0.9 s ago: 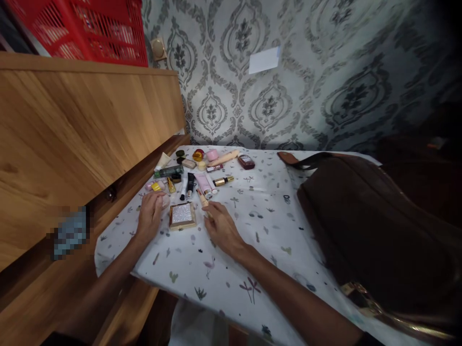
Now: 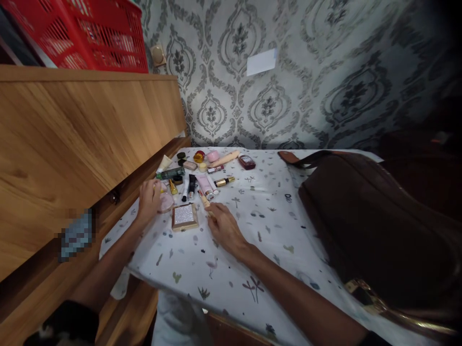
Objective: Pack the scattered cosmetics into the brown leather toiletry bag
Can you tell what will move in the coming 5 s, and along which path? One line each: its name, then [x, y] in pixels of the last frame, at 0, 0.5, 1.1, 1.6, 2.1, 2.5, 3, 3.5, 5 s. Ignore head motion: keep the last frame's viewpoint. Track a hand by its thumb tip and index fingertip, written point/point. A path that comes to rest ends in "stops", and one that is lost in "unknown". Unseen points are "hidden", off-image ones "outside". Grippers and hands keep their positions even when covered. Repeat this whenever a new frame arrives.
dark green bottle: [170, 174] [179, 171] [183, 170] [218, 167] [267, 182] [260, 192] [243, 211] [245, 207] hidden
small beige tube: [204, 201] [205, 199] [206, 200] [207, 202] hidden hidden hidden hidden [220, 209]
left hand: [159, 183]/[162, 182] [180, 174]/[176, 172] [184, 172]/[181, 168] [217, 172]/[218, 164] [273, 174]/[264, 176] [258, 184]/[259, 185] [237, 200]/[230, 209] [245, 218]/[238, 207] outside/[444, 199]
right hand: [211, 217]/[203, 210] [210, 218]/[203, 211] [210, 218]/[203, 212] [210, 219]/[203, 213] [211, 218]/[202, 211] [223, 214]/[218, 214] [258, 208]/[251, 204] [256, 210]/[245, 209] unknown

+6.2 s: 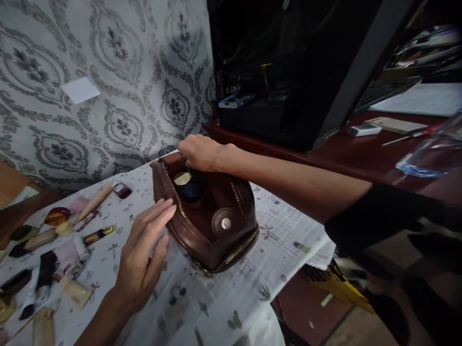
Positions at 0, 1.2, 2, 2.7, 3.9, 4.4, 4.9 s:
left hand: [164, 233]/[177, 208] [168, 236]/[175, 208] [168, 237]/[175, 208] [168, 237]/[174, 208] [160, 237]/[170, 212] [165, 232]/[178, 206] [141, 260]/[137, 230]
right hand: [189, 162]/[182, 158] [191, 158]/[187, 157] [190, 165]/[187, 160] [195, 150]/[184, 145] [195, 151]/[189, 143] [240, 161]/[229, 154] unknown

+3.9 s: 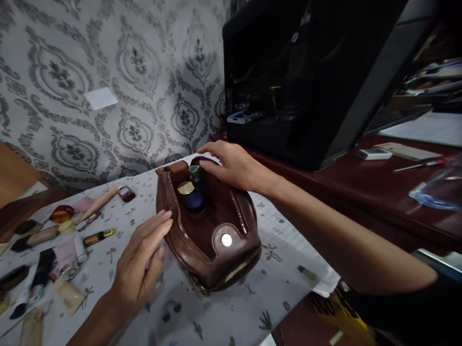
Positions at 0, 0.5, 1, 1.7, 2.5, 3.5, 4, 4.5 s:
square gold glitter compact: [25, 333] [25, 333] [25, 333] [23, 335] [63, 323] stops
left hand: [159, 245]/[173, 221] [166, 240]/[181, 216] [138, 268]/[138, 236] [26, 337]/[26, 315] outside outside unknown
right hand: [201, 162]/[196, 154] [245, 177]/[235, 169] unknown

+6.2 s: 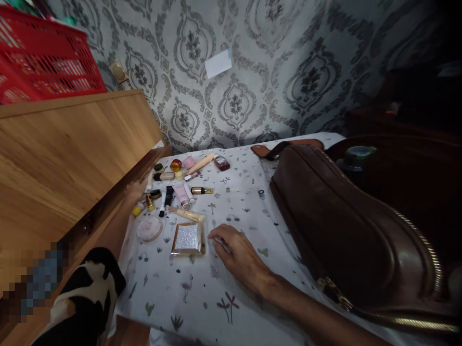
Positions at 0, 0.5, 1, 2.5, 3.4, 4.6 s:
cream tube with white cap: [148, 178] [143, 179] [159, 176] [233, 208] [217, 209] [209, 210]
left hand: [147, 181]/[142, 183] [148, 178]/[145, 179] [147, 172]/[155, 180] [219, 208]/[218, 214] [212, 206]/[212, 198] [200, 197]/[198, 200]
right hand: [219, 242]/[208, 241] [218, 242]/[208, 242] [218, 241]/[208, 240] [225, 222]/[224, 217] [237, 205]/[234, 204] [230, 208]/[228, 214]

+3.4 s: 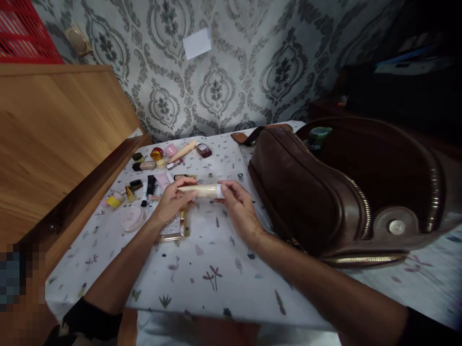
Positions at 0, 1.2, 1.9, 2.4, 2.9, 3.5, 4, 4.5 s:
cream tube with white cap: [201, 191] [193, 193] [204, 185] [220, 182] [256, 111] [350, 137] [304, 150] [300, 156]
left hand: [196, 189]/[195, 182] [184, 179]/[182, 184] [201, 189]/[197, 179] [231, 166]/[214, 172] [258, 68]/[236, 85] [358, 128]/[324, 123] [309, 146]/[294, 139] [313, 148]/[293, 139]
right hand: [219, 185]/[217, 185] [213, 188]/[212, 195] [225, 187]/[219, 191] [224, 183]/[220, 186] [225, 183]/[218, 187] [223, 182]/[219, 193] stops

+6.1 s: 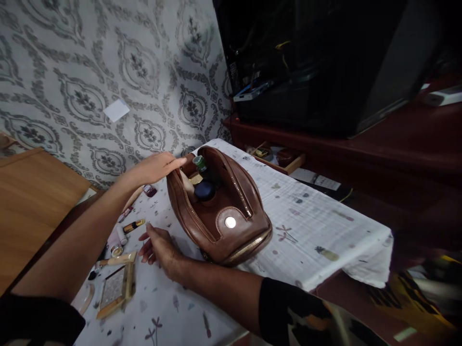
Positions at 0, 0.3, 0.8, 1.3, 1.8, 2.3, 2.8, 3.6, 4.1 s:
left hand: [187, 162]/[176, 174] [181, 152]/[173, 169] [184, 160]/[177, 184] [190, 160]/[171, 179] [206, 165]/[205, 161] [203, 167]/[202, 164] unknown
right hand: [149, 225]/[140, 239] [149, 224]/[140, 239] [148, 220]/[141, 239] [149, 221]/[141, 239] [147, 226]/[140, 242] [147, 228]/[139, 242] [141, 223]/[139, 242] [138, 222]/[139, 242] [136, 227]/[141, 240]

